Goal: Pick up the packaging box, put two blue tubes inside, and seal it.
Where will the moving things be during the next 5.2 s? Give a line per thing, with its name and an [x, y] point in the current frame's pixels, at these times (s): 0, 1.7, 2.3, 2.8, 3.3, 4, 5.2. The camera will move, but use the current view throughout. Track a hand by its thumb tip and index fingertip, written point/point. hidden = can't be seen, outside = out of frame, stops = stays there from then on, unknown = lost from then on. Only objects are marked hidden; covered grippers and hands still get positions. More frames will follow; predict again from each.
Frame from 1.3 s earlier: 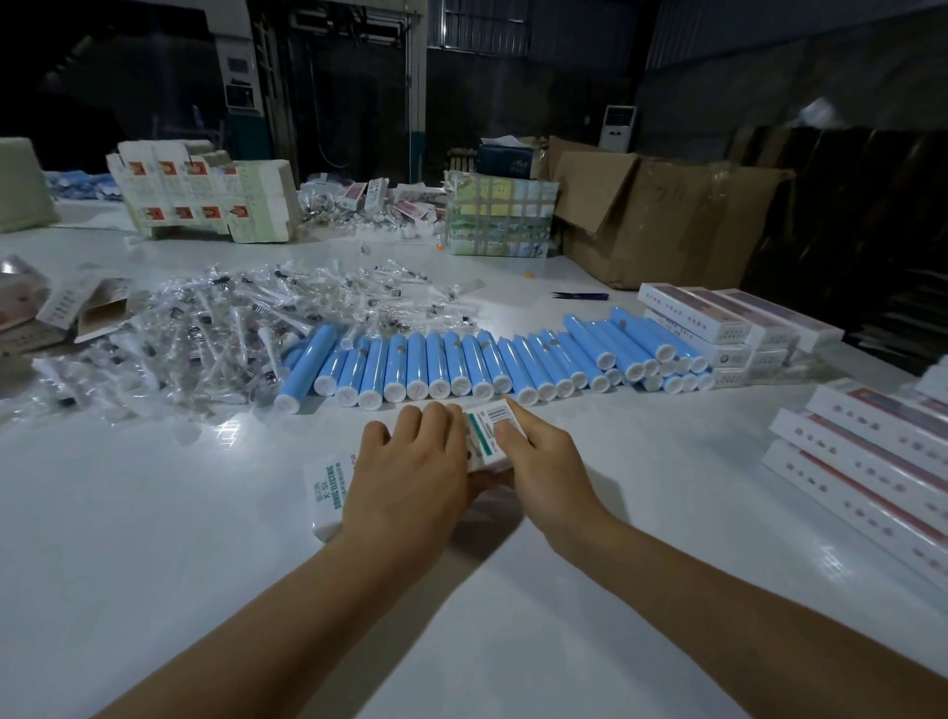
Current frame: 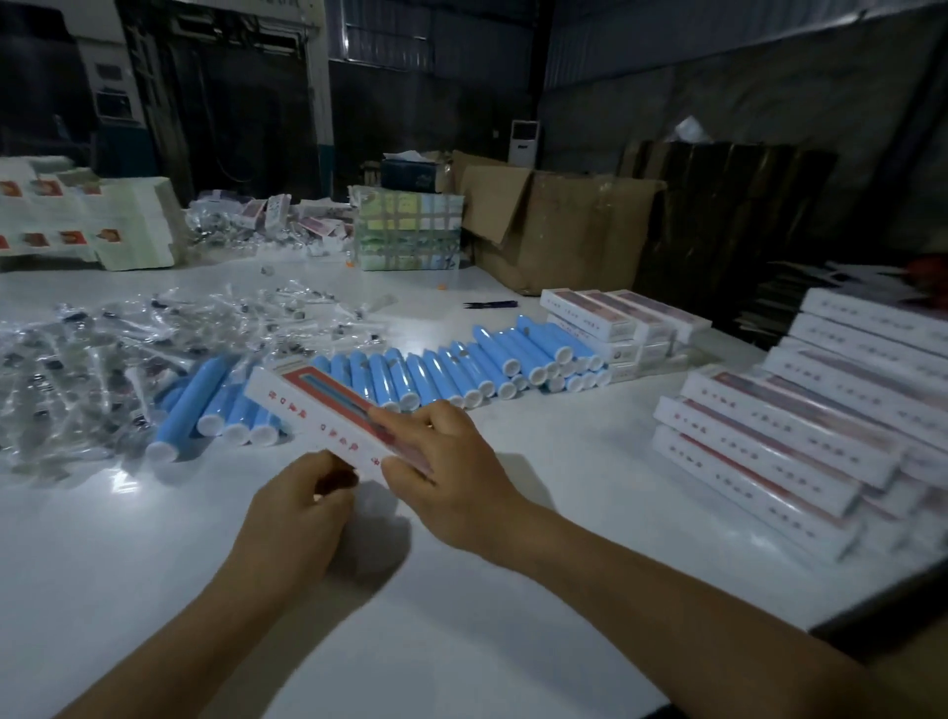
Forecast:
white and red packaging box: [338, 421] hidden hidden hidden hidden [719, 369] [719, 369]
white and red packaging box: hidden hidden outside hidden hidden [343, 486] [342, 495]
blue tube: [544, 338] [544, 338] [544, 338] [544, 338] [544, 338] [544, 338] [512, 286]
left hand: [343, 487]/[367, 473] [382, 507]/[409, 491] unknown
right hand: [377, 446]/[370, 385] [381, 464]/[370, 479] unknown

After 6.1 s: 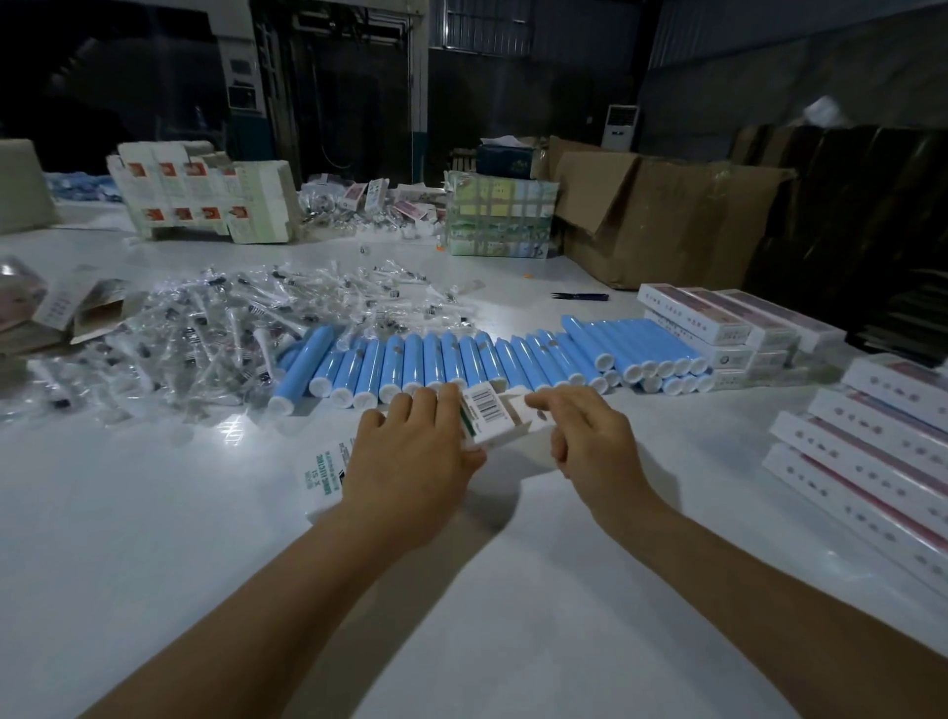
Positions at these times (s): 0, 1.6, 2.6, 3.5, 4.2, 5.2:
white and red packaging box: [415, 449] [425, 465] [400, 446] [396, 450] [409, 446] [419, 453]
left hand: [485, 434]/[454, 374] [467, 462]/[446, 405] [478, 439]/[450, 372] [477, 439]/[445, 372] [484, 438]/[453, 373] [495, 444]/[469, 376]
right hand: [554, 391]/[526, 399] [369, 294]/[376, 243] [520, 372]/[501, 392] [494, 408]/[513, 364] [518, 384]/[525, 362] [514, 403]/[479, 408]

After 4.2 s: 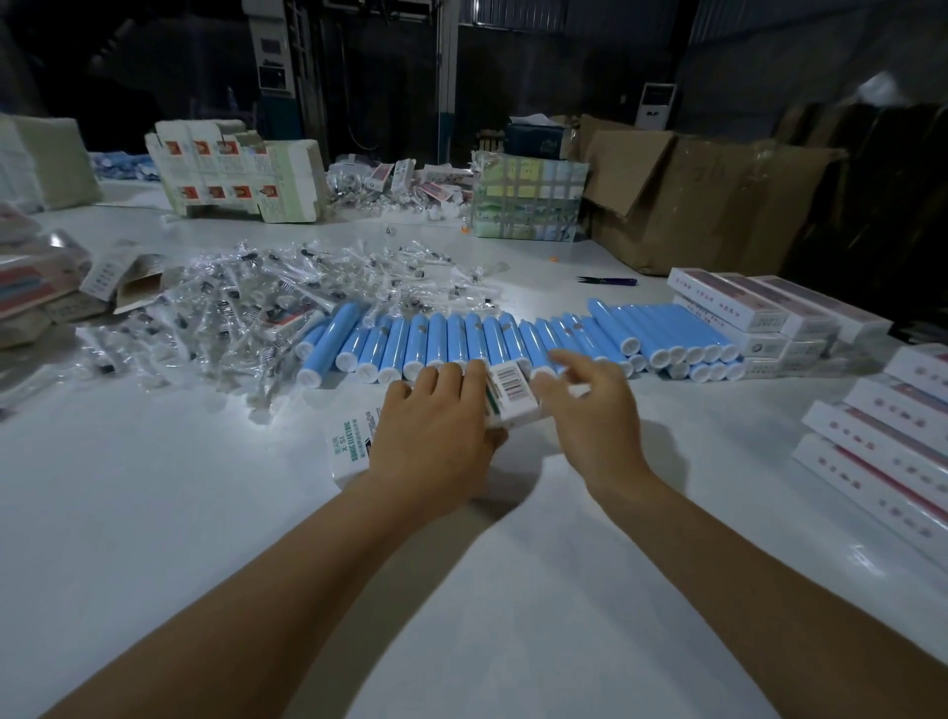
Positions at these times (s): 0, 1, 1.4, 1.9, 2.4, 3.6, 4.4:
white and red packaging box: [432, 421] [442, 428] [442, 424] [441, 426] [427, 431] [428, 408] outside
left hand: [507, 416]/[477, 351] [517, 422]/[493, 354] [516, 425]/[489, 352] [513, 423]/[492, 356] [508, 421]/[475, 352] [390, 351]/[424, 362] [463, 414]/[482, 399]
right hand: [543, 363]/[549, 342] [537, 382]/[503, 386] [544, 378]/[510, 379] [534, 383]/[516, 364] [517, 395]/[504, 381] [442, 441]/[449, 373] outside

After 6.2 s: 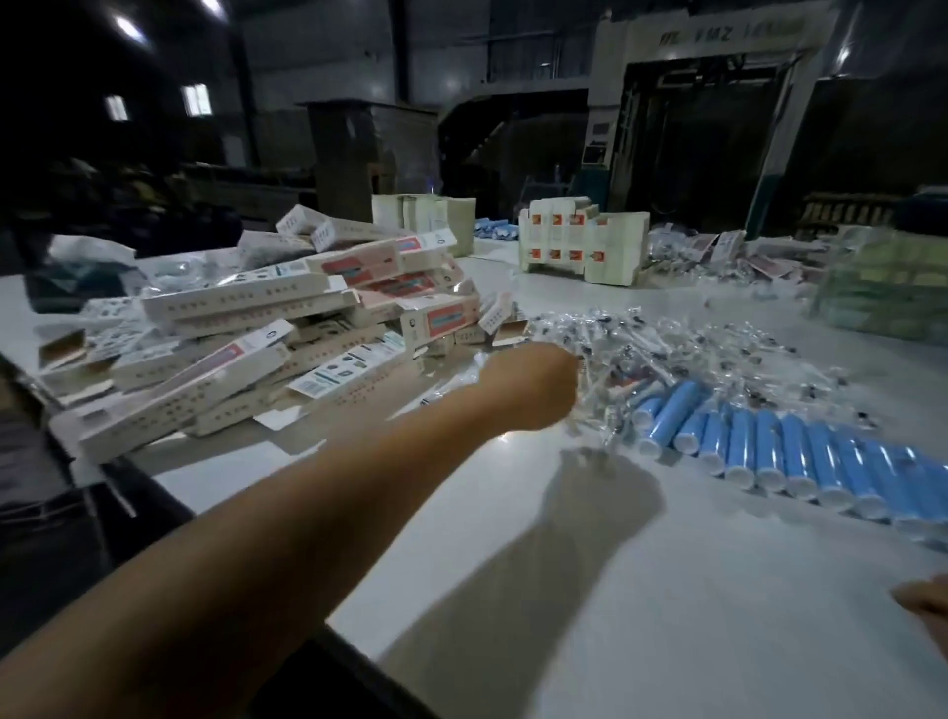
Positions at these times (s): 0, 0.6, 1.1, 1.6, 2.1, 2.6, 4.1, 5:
white and red packaging box: [441, 319] [501, 317] [605, 315] [855, 494] [905, 520] [858, 601] [849, 590] [840, 596]

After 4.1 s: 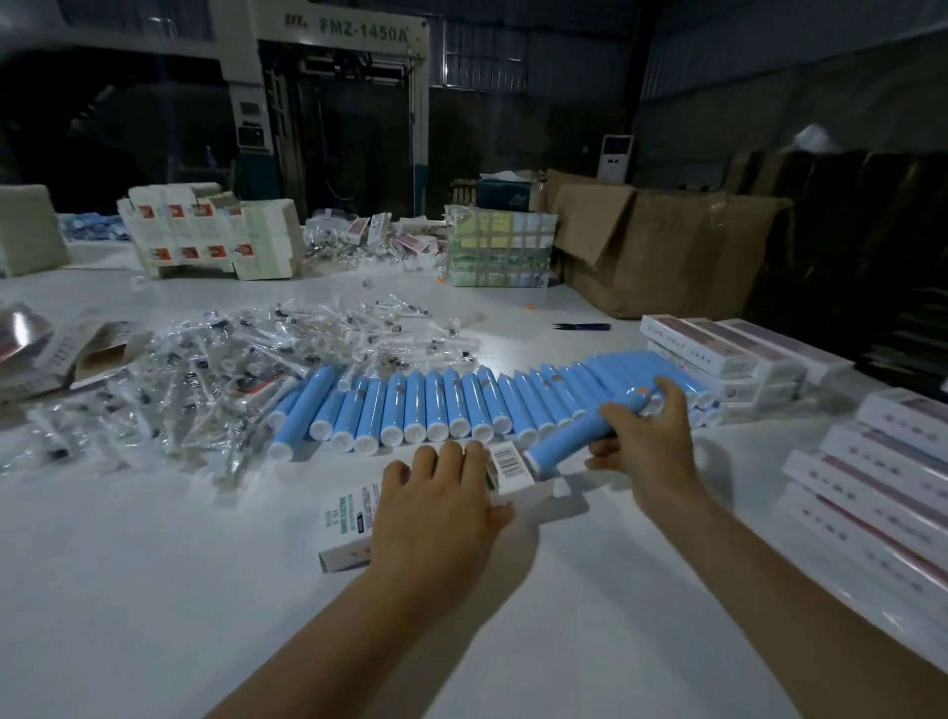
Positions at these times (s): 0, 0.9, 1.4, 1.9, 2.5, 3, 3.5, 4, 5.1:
white and red packaging box: [432, 507] [436, 513] [436, 514] [437, 515] [433, 510] [412, 496] [400, 493] [417, 499] [429, 495]
plastic-wrapped brush head: hidden hidden hidden [479, 382] [533, 447] hidden hidden hidden hidden
left hand: [513, 491]/[481, 436] [485, 514]/[470, 454] unknown
right hand: [600, 406]/[646, 366] [490, 372]/[480, 405] [224, 465]/[213, 467] [478, 359]/[481, 325] [523, 439]/[540, 446] [571, 424]/[547, 431] [506, 455]/[496, 432] [503, 455]/[504, 438] [506, 448]/[491, 428]

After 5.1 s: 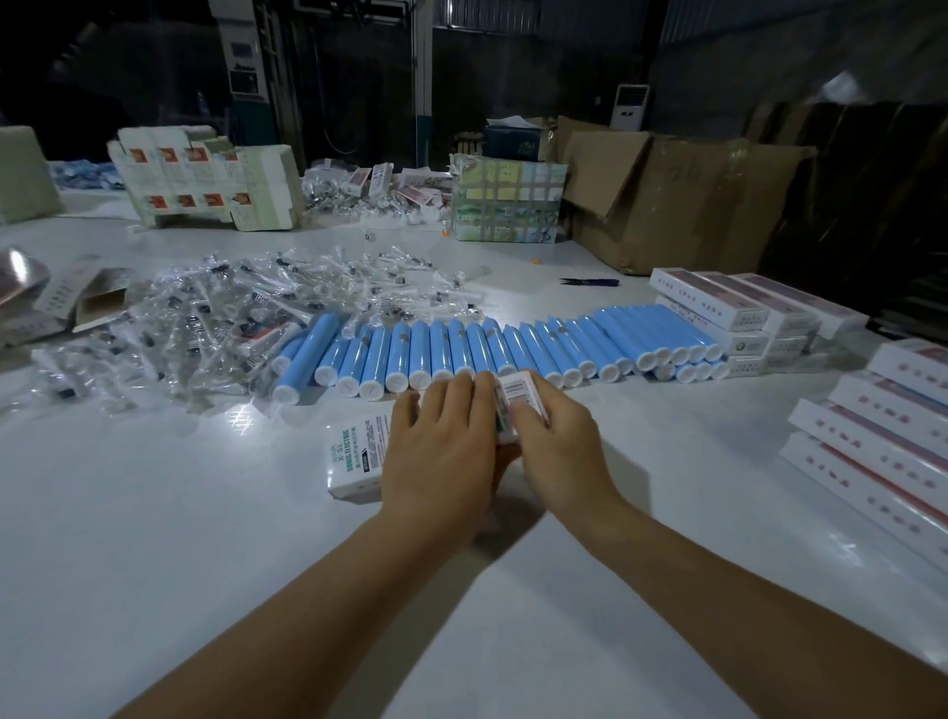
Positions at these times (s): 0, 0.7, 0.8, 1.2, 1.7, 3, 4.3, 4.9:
white and red packaging box: [436, 436] [432, 434] [432, 436] [437, 433] [430, 438] [673, 444] hidden hidden
left hand: [513, 434]/[475, 381] [510, 439]/[468, 385] [513, 441]/[469, 385] [516, 437]/[478, 386] [505, 438]/[473, 386] [407, 378]/[416, 369] unknown
right hand: [513, 392]/[498, 372] [533, 386]/[505, 378] [532, 387]/[509, 376] [539, 384]/[516, 365] [519, 395]/[518, 362] [693, 497]/[678, 435] unknown

